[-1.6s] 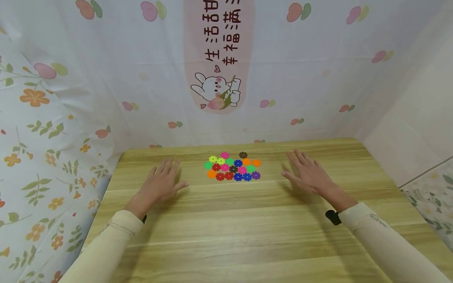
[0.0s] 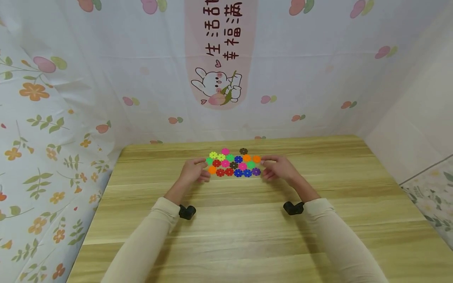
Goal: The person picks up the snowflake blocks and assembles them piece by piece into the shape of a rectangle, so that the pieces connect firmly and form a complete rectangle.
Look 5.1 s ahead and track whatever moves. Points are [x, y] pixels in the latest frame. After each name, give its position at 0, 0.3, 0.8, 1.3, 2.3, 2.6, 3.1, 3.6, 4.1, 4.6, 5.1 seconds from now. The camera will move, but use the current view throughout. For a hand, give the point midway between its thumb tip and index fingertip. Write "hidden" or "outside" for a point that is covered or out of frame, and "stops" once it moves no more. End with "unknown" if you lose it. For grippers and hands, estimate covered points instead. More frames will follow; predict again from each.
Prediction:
orange snowflake block: [212, 170] [212, 170] [212, 170] [213, 169] [209, 169] [209, 168] [208, 163] [219, 162] [226, 165] stops
purple snowflake block: [256, 171] [256, 171] [256, 171] [256, 171] [259, 170] [259, 170] [253, 163] [245, 163] [238, 162] [234, 165] [233, 168]
left hand: [208, 161] [211, 164] [215, 167] [216, 168] [213, 173] [211, 170] [211, 166] [221, 167] [228, 169] stops
right hand: [263, 161] [262, 165] [259, 170] [258, 171] [261, 174] [261, 171] [257, 165] [249, 164] [242, 166] [237, 167] [236, 168]

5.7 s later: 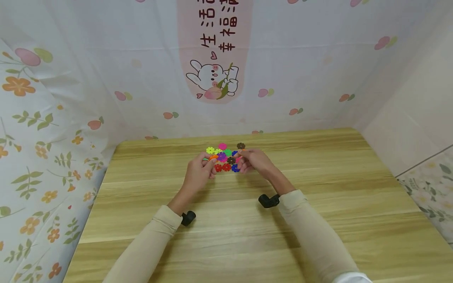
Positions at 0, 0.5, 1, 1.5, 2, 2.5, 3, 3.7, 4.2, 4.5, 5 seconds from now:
orange snowflake block: [213, 157] [210, 159] [212, 163] [211, 160] [212, 162] [217, 164] [221, 165] [223, 164] [225, 164] [225, 166] [220, 173]
purple snowflake block: [222, 156] [217, 158] [216, 160] [218, 159] [216, 160] [223, 159] [225, 159] [227, 159] [229, 160] [229, 161] [225, 167]
orange snowflake block: [254, 153] [254, 153] [254, 154] [258, 153] [258, 154] [251, 152] [241, 154] [235, 157] [234, 158] [234, 160] [230, 166]
left hand: [218, 162] [214, 162] [214, 163] [214, 163] [216, 163] [218, 161] [222, 161] [223, 162] [225, 161] [226, 162] [229, 161]
right hand: [239, 155] [254, 147] [255, 151] [259, 157] [260, 154] [253, 152] [243, 154] [236, 156] [236, 157] [237, 158] [232, 164]

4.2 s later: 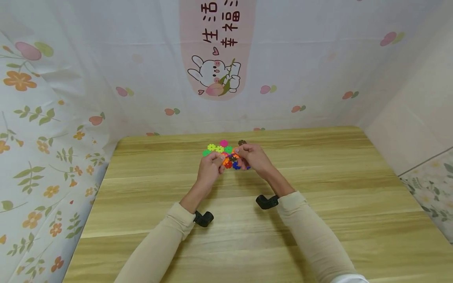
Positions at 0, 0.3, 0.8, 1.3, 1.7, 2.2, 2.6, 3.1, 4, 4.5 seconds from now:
orange snowflake block: [226, 161] [226, 163] [221, 170] [216, 172] [215, 176] [216, 177] [216, 177] [218, 174] [214, 167] [215, 167]
purple snowflake block: [230, 157] [230, 159] [226, 165] [221, 166] [220, 170] [221, 172] [221, 172] [221, 169] [217, 165] [218, 165]
orange snowflake block: [236, 156] [236, 157] [231, 163] stops
green snowflake block: [250, 157] [250, 157] [250, 157] [250, 157] [250, 157] [250, 157] [251, 157] [250, 156] [238, 157] [233, 159]
right hand: [238, 154] [238, 156] [234, 162] [245, 153] [253, 152] [252, 154] [254, 158] [254, 157] [240, 159] [236, 160]

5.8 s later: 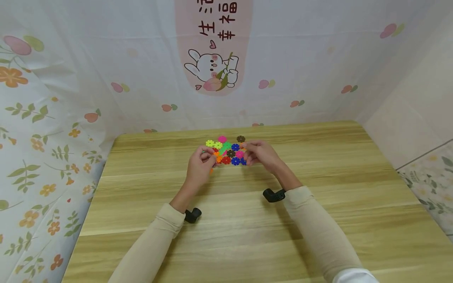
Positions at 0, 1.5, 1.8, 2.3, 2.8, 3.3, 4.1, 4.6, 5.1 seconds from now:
orange snowflake block: [211, 171] [207, 174] [207, 175] [209, 176] [211, 177] [211, 177] [211, 179] [207, 181] [211, 185]
purple snowflake block: hidden [210, 167] [210, 168] [212, 170] [215, 170] [216, 171] [215, 175] [211, 175] [213, 178]
orange snowflake block: [217, 158] [215, 161] [215, 162] [217, 165] [221, 166] [222, 167] [221, 170] [215, 169] [216, 172]
green snowflake block: [223, 151] [216, 153] [217, 154] [221, 158] [225, 159] [226, 160] [226, 162] [220, 162] hidden
blue snowflake block: [243, 162] [246, 160] [247, 158] [243, 149] [236, 149] [232, 155] [229, 157] [223, 154] [221, 157]
left hand: [218, 155] [216, 155] [217, 156] [220, 158] [224, 159] [225, 161] [229, 159] [223, 157] [224, 162]
right hand: [244, 147] [249, 163] [250, 161] [248, 153] [241, 155] [236, 158] [234, 158] [244, 144] [243, 149]

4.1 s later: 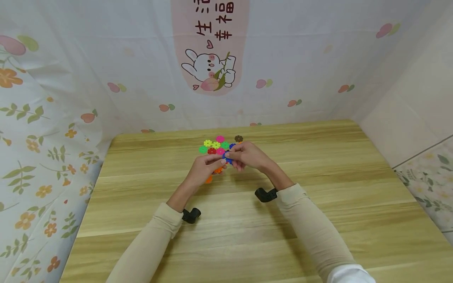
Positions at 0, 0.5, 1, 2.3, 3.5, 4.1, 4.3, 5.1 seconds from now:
green snowflake block: [224, 162] [218, 162] hidden [215, 165] hidden hidden [213, 163] [212, 161]
blue snowflake block: [226, 156] [220, 154] [219, 157] [219, 157] [223, 158] [222, 160] [221, 158] [212, 154]
pink snowflake block: [237, 154] [237, 154] [237, 154] [241, 148] [228, 156] [225, 160] [225, 158] [211, 146]
left hand: [227, 159] [221, 157] [222, 162] [221, 158] [224, 161] [223, 160] [223, 160] [212, 152]
right hand: [232, 158] [241, 144] [241, 149] [244, 151] [234, 159] [230, 160] [231, 157] [246, 140]

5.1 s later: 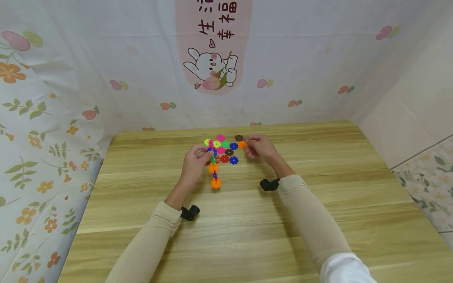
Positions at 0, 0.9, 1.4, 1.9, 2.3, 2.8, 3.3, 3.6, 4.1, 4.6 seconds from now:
orange snowflake block: [216, 183] [210, 185] [209, 186] [207, 187] [209, 188] [208, 189] [207, 189] [206, 188] [206, 189] [209, 195]
purple snowflake block: [214, 175] [210, 177] [209, 177] [207, 179] [211, 180] [210, 182] [209, 182] [209, 181] [209, 181] [211, 187]
orange snowflake block: [214, 167] [210, 169] [209, 169] [209, 171] [212, 172] [214, 174] [214, 174] [213, 173] [213, 174] [212, 179]
green snowflake block: [213, 160] [210, 160] [209, 161] [210, 164] [214, 165] [216, 166] [216, 166] [216, 165] [216, 166] [214, 171]
blue snowflake block: [213, 153] [213, 153] [213, 155] [214, 157] [217, 158] [220, 159] [221, 160] [222, 160] [221, 161] [216, 164]
pink snowflake block: [212, 145] [212, 146] [212, 148] [214, 150] [219, 151] [222, 152] [223, 152] [223, 152] [222, 152] [218, 157]
orange snowflake block: [242, 145] [242, 144] [243, 146] [243, 143] [238, 140] [231, 142] [227, 144] [227, 144] [226, 147] [221, 149]
left hand: [213, 151] [212, 147] [213, 151] [215, 153] [218, 156] [222, 157] [222, 157] [222, 157] [222, 156] [221, 149]
right hand: [246, 140] [244, 143] [246, 151] [246, 145] [242, 142] [235, 145] [232, 147] [232, 148] [231, 150] [228, 148]

